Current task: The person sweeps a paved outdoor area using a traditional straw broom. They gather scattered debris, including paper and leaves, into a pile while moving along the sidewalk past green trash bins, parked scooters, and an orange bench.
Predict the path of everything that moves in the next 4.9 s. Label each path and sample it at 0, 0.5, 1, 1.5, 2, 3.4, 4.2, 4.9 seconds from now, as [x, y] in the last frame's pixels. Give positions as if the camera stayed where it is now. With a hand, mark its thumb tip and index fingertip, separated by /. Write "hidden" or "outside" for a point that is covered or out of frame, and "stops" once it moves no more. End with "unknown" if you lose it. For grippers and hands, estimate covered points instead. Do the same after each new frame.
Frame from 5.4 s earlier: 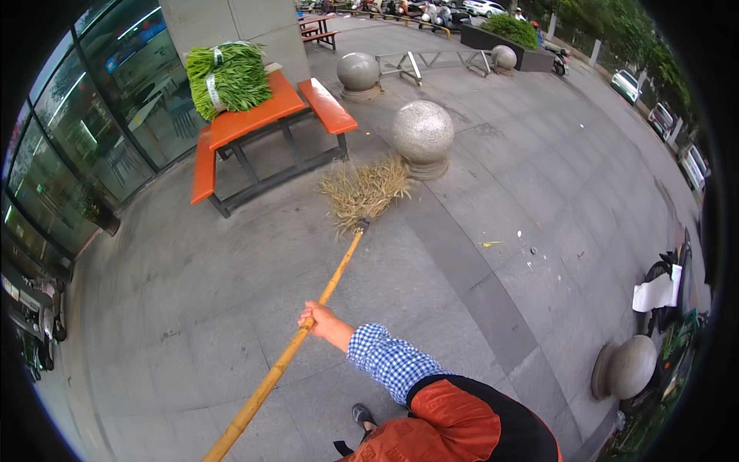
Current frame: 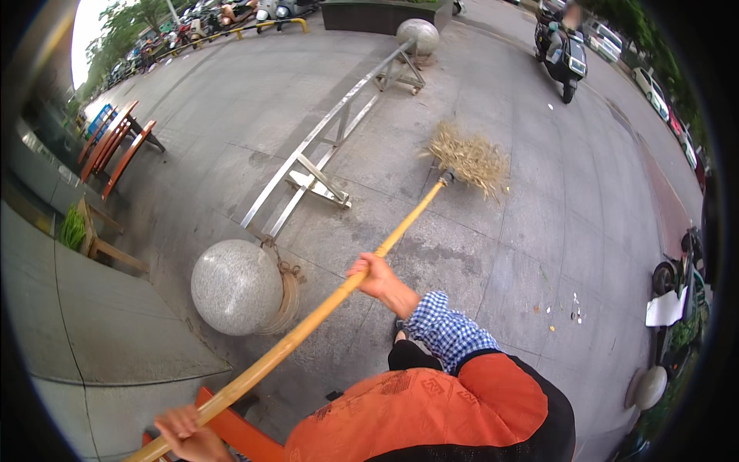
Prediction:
straw broom with bamboo handle: [398, 233] [396, 140] [404, 90] [469, 47] [520, 2] [540, 151] [591, 142] [592, 279]
left hand: [159, 424]/[178, 436] [172, 231]/[190, 251] [205, 70]/[210, 81] outside/[374, 6] [528, 10]/[523, 12] [483, 187]/[489, 188] [575, 175]/[575, 173] [584, 281]/[583, 282]
right hand: [361, 254]/[366, 261] [360, 180]/[363, 186] [364, 118]/[365, 121] [446, 73]/[448, 77] [530, 31]/[531, 32] outside [601, 159]/[605, 159] unknown

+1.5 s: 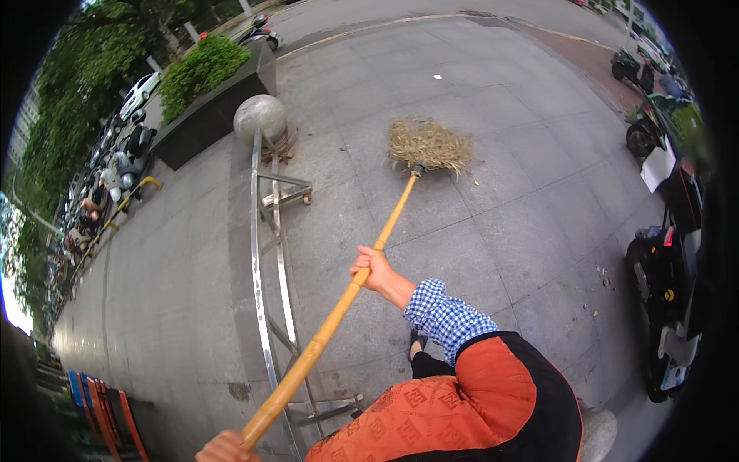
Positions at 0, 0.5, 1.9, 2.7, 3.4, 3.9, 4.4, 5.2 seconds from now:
straw broom with bamboo handle: [387, 231] [429, 18] [583, 396] [605, 208] [632, 347] [652, 221] [684, 225] [653, 144]
left hand: outside [461, 32]/[452, 43] [523, 457]/[530, 454] [594, 262]/[594, 258] [627, 378]/[626, 377] [621, 232]/[620, 230] [682, 264]/[683, 261] [657, 173]/[656, 171]
right hand: [359, 246]/[368, 256] [516, 119]/[512, 114] unknown

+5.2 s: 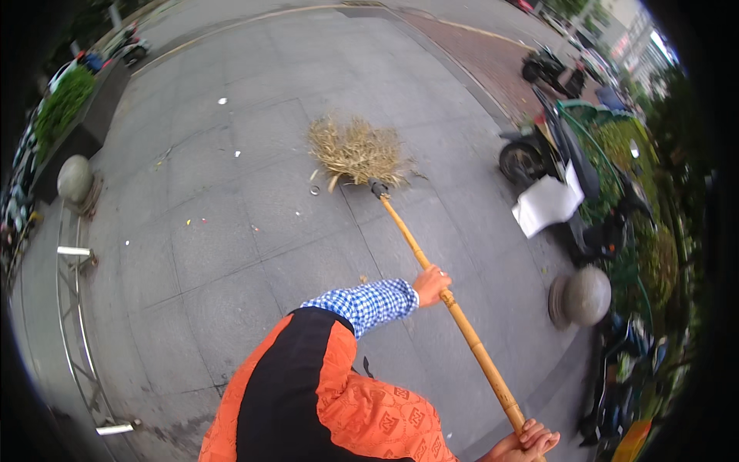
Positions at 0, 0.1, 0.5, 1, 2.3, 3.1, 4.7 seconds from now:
straw broom with bamboo handle: [420, 256] [425, 214] outside [411, 175] [494, 158] [461, 108] [186, 193]
left hand: [444, 296]/[443, 291] [481, 258]/[471, 252] outside [418, 204]/[424, 224] [648, 173]/[640, 173] [646, 176]/[640, 175] unknown
right hand: [556, 441]/[546, 453] [601, 343]/[598, 352] [458, 134]/[456, 131] [360, 164]/[358, 178] [435, 198]/[439, 193] [388, 142]/[396, 140] [191, 206]/[197, 200]

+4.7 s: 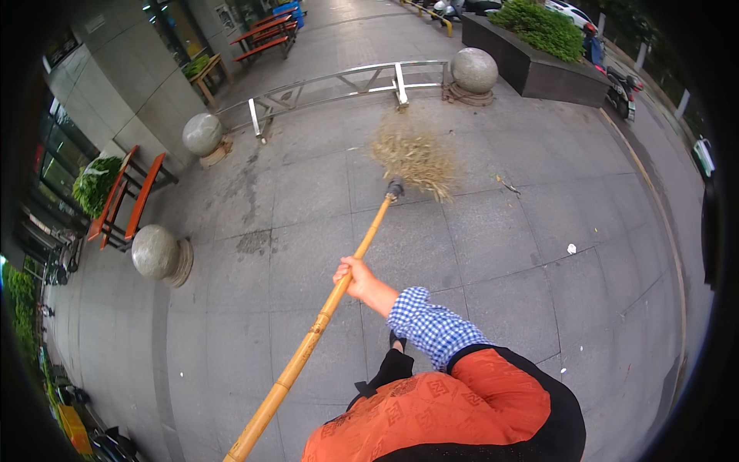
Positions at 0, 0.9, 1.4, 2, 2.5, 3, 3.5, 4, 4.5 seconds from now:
straw broom with bamboo handle: [361, 251] [490, 214] [473, 102] [503, 91] [551, 106] [542, 65] [553, 69] [563, 58] [566, 67]
right hand: [343, 258]/[351, 265] [538, 245]/[541, 255] [440, 125]/[445, 132] [479, 125]/[483, 130] [572, 159]/[573, 162] [519, 79]/[521, 81] [556, 100]/[558, 102] [547, 67]/[549, 68] [550, 72]/[551, 72]

